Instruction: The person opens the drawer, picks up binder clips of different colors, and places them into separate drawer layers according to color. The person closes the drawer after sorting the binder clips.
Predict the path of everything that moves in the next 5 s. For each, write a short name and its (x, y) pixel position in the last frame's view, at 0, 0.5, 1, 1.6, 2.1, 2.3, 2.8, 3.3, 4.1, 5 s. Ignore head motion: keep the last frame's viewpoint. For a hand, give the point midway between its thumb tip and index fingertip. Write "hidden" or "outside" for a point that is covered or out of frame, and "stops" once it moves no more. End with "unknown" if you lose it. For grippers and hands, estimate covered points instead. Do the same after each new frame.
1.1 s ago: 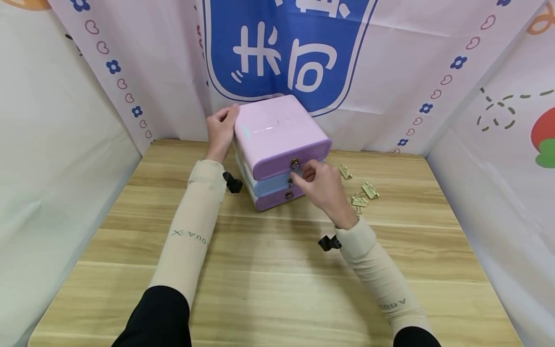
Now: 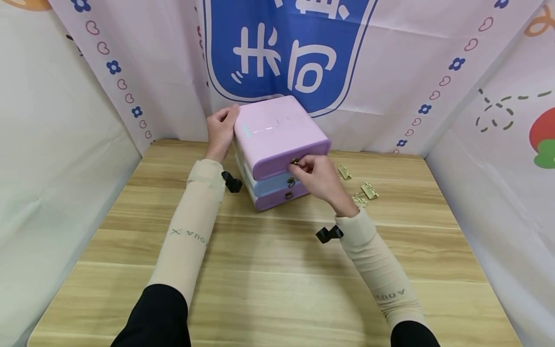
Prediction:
purple drawer: (292, 160) (292, 160) (297, 166) (301, 176) stops
right hand: (285, 172) (286, 171) (291, 179) (300, 193) (302, 198) (300, 198) (303, 204) (324, 202) (333, 189) (323, 185)

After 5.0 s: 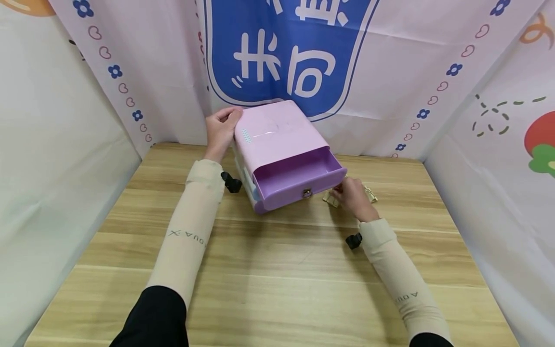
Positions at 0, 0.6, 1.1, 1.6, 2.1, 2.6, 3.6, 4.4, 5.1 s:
gold binder clip: (332, 200) (338, 192) (344, 188) (351, 172) (351, 154) (335, 151) (290, 181) stops
right hand: (322, 188) (328, 183) (335, 180) (345, 167) (347, 147) (331, 145) (289, 168) (337, 158) (357, 182)

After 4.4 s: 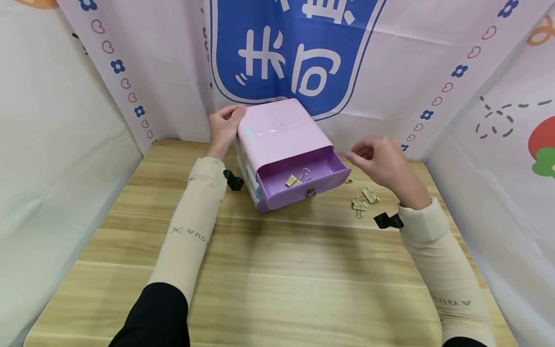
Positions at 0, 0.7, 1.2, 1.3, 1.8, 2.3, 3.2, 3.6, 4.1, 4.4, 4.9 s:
gold binder clip: (370, 195) (370, 195) (370, 195) (370, 195) (373, 194) (371, 188) (369, 172) (372, 161) (353, 152) (338, 152) (322, 161)
right hand: (341, 158) (359, 182) (359, 189) (359, 189) (365, 187) (367, 180) (365, 164) (370, 152) (351, 141) (336, 139) (316, 148)

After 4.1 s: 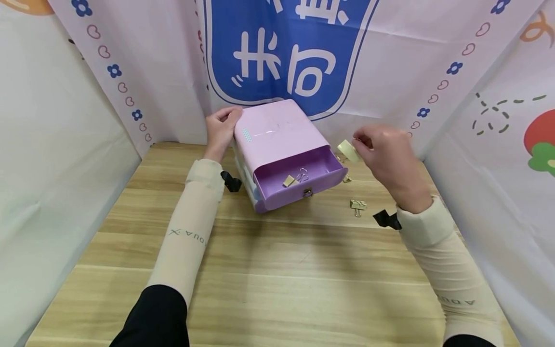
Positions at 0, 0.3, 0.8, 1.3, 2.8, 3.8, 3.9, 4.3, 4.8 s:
gold binder clip: (349, 151) (335, 152) (318, 161) (314, 166) stops
right hand: (347, 140) (331, 139) (312, 148) (308, 153) (348, 150) (338, 169) (339, 171) (338, 172) (339, 163)

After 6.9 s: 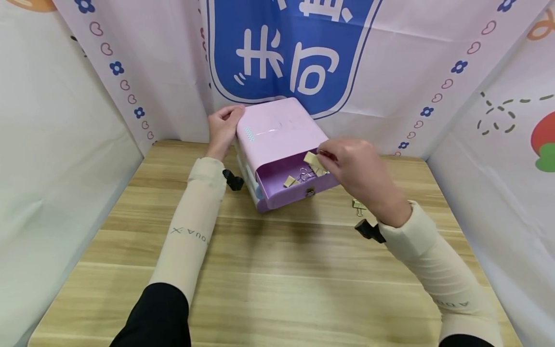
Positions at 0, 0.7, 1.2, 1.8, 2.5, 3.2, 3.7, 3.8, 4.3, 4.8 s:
gold binder clip: (313, 161) (276, 172) (268, 177) (271, 181) stops
right hand: (310, 157) (269, 168) (262, 175) (264, 183) (297, 170) (355, 178) (358, 195) (358, 197) (353, 206) (359, 199)

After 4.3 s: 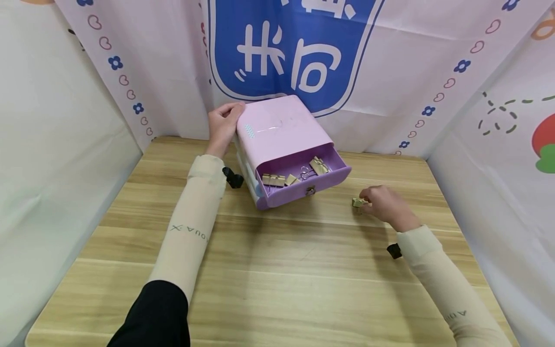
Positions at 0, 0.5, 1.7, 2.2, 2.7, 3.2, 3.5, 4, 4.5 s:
gold binder clip: (359, 202) (360, 201) (365, 180) (346, 180) (311, 169) (288, 167) (285, 165) (285, 170) (285, 169)
right hand: (352, 204) (359, 198) (363, 176) (346, 176) (310, 166) (286, 162) (283, 158) (281, 166) (296, 160)

